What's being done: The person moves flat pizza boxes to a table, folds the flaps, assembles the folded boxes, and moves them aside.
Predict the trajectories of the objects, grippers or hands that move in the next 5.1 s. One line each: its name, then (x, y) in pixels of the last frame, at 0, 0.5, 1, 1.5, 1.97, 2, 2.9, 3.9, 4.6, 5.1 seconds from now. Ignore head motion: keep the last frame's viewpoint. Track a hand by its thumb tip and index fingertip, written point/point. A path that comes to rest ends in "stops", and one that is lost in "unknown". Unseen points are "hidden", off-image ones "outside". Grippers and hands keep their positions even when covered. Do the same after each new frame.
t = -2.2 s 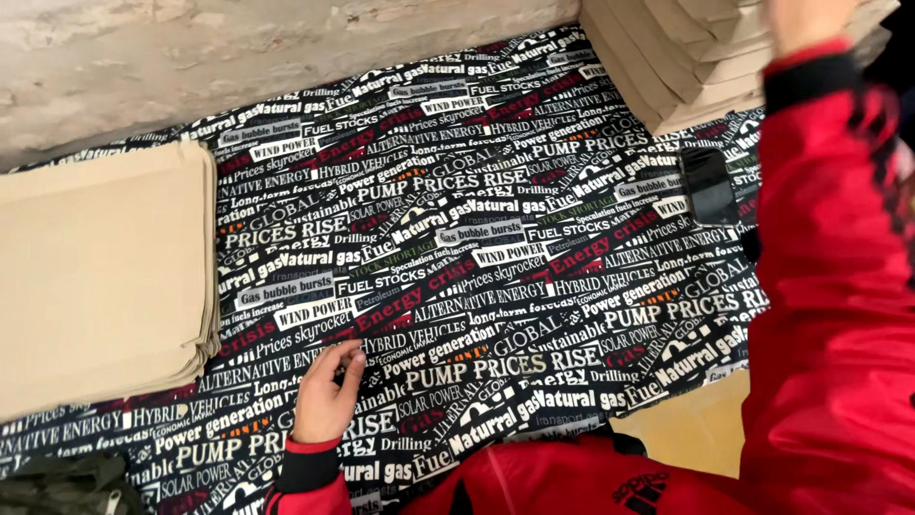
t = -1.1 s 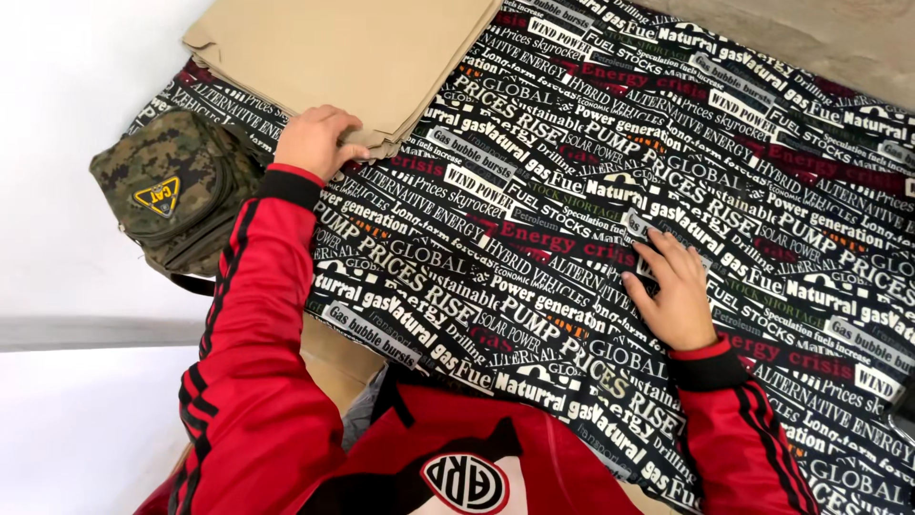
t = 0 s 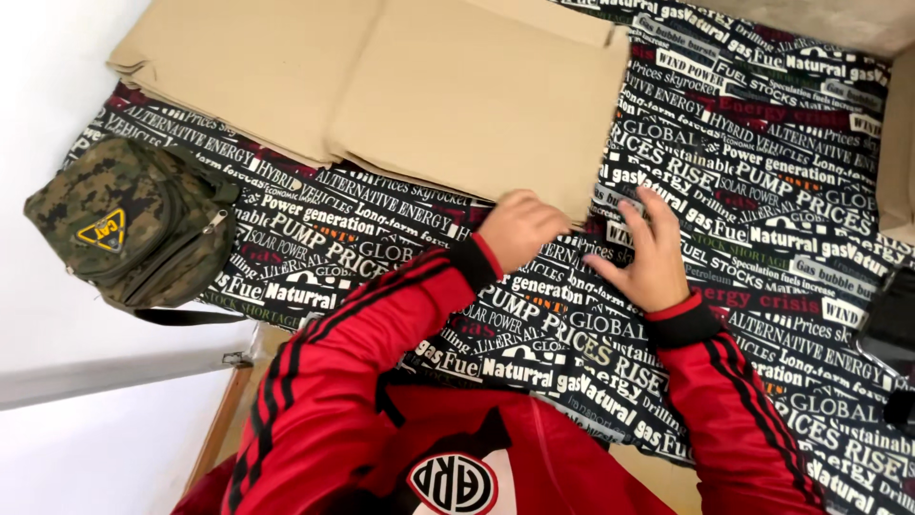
brown cardboard pizza box: (483, 100) (566, 112) (592, 123) (585, 123) (589, 129) (589, 129) (591, 126) (593, 128) (616, 128) (634, 136)
left hand: (561, 224)/(565, 223) (517, 196)/(525, 194) (460, 228)/(465, 213) (466, 226)/(468, 217) (469, 227)/(476, 201) (470, 225)/(477, 203) (471, 203)/(476, 192) (477, 207)/(476, 201) (529, 199)/(518, 197) (500, 204)/(505, 193)
right hand: (587, 251)/(617, 201) (669, 227)/(673, 229) (599, 251)/(606, 223) (534, 225)/(532, 221) (526, 218)/(534, 219) (526, 218)/(534, 219) (512, 254)/(520, 222) (522, 215)/(524, 215) (657, 237)/(662, 225) (564, 227)/(562, 221)

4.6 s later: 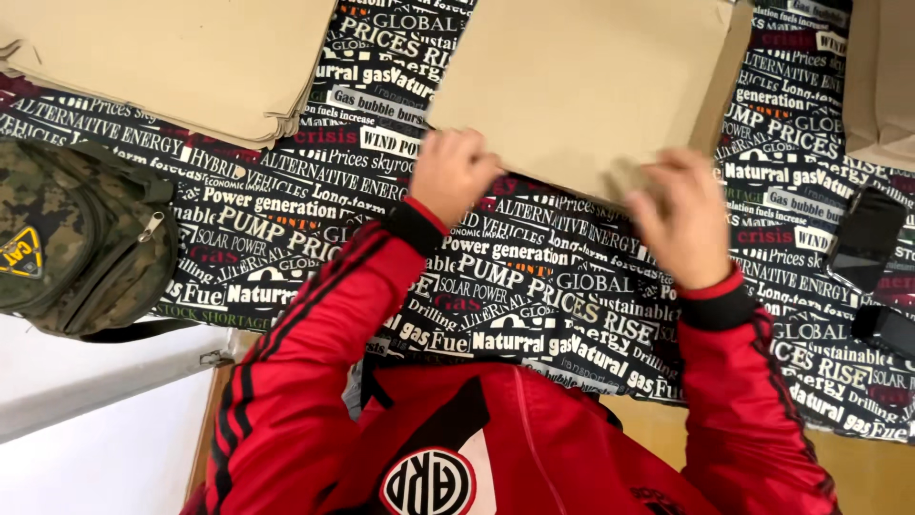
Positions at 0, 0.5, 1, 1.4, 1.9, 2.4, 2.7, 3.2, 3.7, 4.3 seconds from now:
brown cardboard pizza box: (589, 74) (609, 83) (623, 83) (621, 87) (622, 96) (623, 99) (620, 100) (625, 103) stops
left hand: (501, 161)/(488, 161) (470, 172)/(474, 159) (489, 179)/(499, 158) (485, 180)/(489, 157) (495, 183)/(499, 153) (500, 190)/(509, 155) (480, 169)/(485, 158) (505, 173)/(515, 169) (511, 171)/(518, 165) (512, 164)/(502, 163)
right hand: (638, 190)/(642, 176) (541, 188)/(538, 181) (535, 181)/(533, 176) (538, 185)/(538, 176) (534, 187)/(534, 181) (535, 189)/(536, 178) (537, 186)/(539, 176) (534, 185)/(538, 173) (536, 186)/(539, 170) (542, 184)/(543, 165)

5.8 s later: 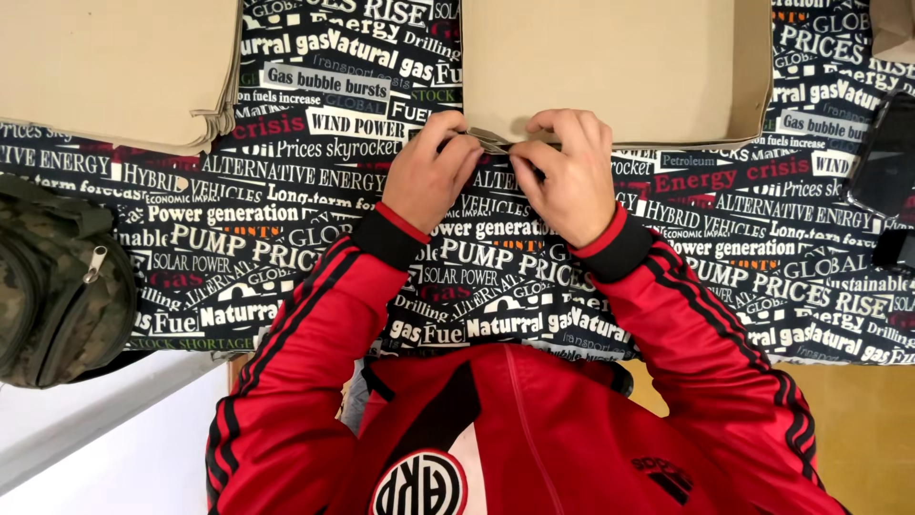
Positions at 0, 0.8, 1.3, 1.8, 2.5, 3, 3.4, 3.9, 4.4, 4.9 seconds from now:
brown cardboard pizza box: (612, 54) (604, 54) (507, 56) (551, 32) (552, 31) (569, 28) (582, 25) (503, 52) (580, 23) (577, 27)
left hand: (481, 143)/(475, 143) (467, 144)/(473, 122) (372, 105)/(390, 75) (487, 169)/(502, 145) (413, 122)/(418, 122) (432, 114)/(431, 113) (438, 109)/(439, 111) (338, 90)/(335, 48) (502, 159)/(510, 133) (437, 110)/(440, 89)
right hand: (514, 155)/(518, 156) (509, 167)/(507, 153) (573, 190)/(551, 203) (561, 146)/(565, 118) (488, 137)/(483, 125) (489, 121)/(491, 121) (507, 121)/(498, 123) (572, 176)/(552, 184) (563, 133)/(561, 114) (502, 157)/(501, 129)

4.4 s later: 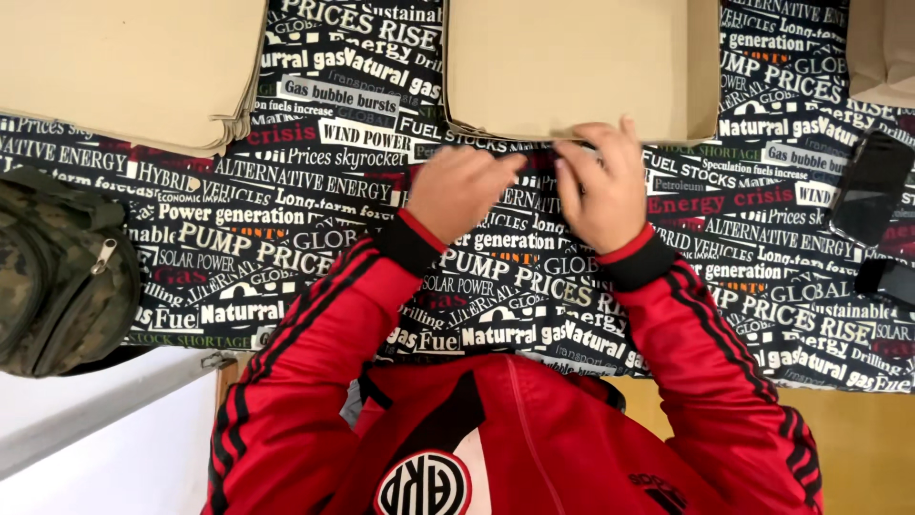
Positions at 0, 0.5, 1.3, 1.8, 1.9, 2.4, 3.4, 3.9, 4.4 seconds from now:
left hand: (504, 176)/(513, 152) (445, 127)/(450, 109) (433, 138)/(433, 130) (428, 144)/(426, 132) (430, 138)/(426, 132) (448, 130)/(450, 130) (431, 132)/(439, 127) (450, 135)/(451, 127) (468, 130)/(460, 131)
right hand: (563, 153)/(561, 136) (505, 173)/(505, 147) (487, 162)/(496, 139) (486, 164)/(497, 139) (486, 164)/(497, 138) (489, 167)/(496, 140) (499, 155)/(494, 133) (500, 147)/(490, 127) (509, 143)/(493, 125)

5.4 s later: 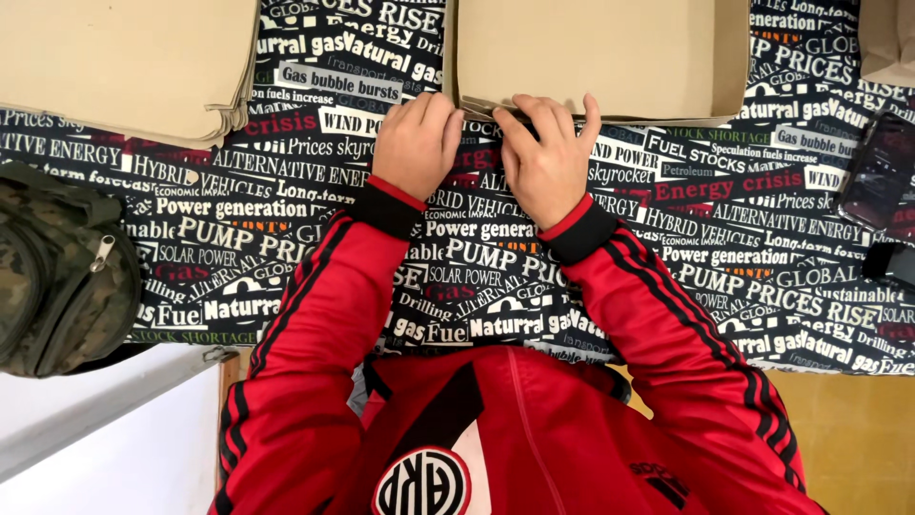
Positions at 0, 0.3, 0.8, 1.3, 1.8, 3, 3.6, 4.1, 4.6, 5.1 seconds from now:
brown cardboard pizza box: (598, 43) (600, 40) (599, 40) (608, 34) (606, 31) outside (646, 9) (627, 2) (587, 5) (510, 18)
left hand: (458, 108)/(447, 120) (470, 108)/(458, 121) (471, 109)/(459, 120) (489, 120)/(488, 114) (486, 124)/(486, 117) (478, 122)/(470, 106) (474, 122)/(464, 108) (490, 105)/(454, 108) (464, 93)/(436, 49) (344, 64)/(332, 38)
right hand: (512, 127)/(497, 111) (512, 124)/(496, 109) (511, 126)/(495, 112) (520, 107)/(507, 101) (491, 100)/(491, 96) unknown

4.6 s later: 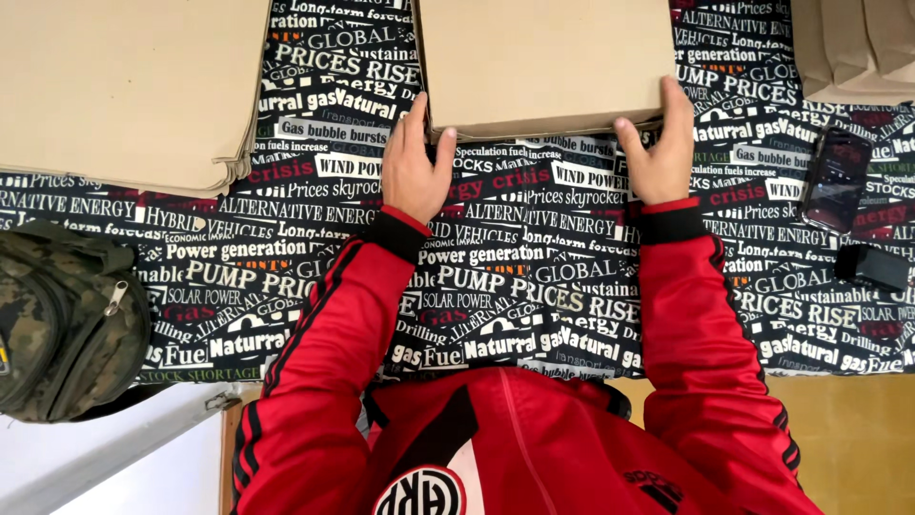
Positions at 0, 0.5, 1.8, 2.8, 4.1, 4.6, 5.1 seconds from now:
brown cardboard pizza box: (548, 50) (483, 65) (465, 76) (449, 130) (636, 29) outside outside
left hand: (445, 130)/(419, 95) (338, 113)/(327, 92) (320, 102)/(318, 103) (278, 103)/(309, 91) (521, 129)/(516, 92) (572, 127)/(584, 105) (326, 122)/(312, 110)
right hand: (627, 116)/(682, 76) (569, 190)/(566, 158) (579, 48)/(584, 20) (587, 126)/(606, 91) (640, 141)/(673, 106) (642, 82)/(672, 48) (572, 132)/(584, 97)

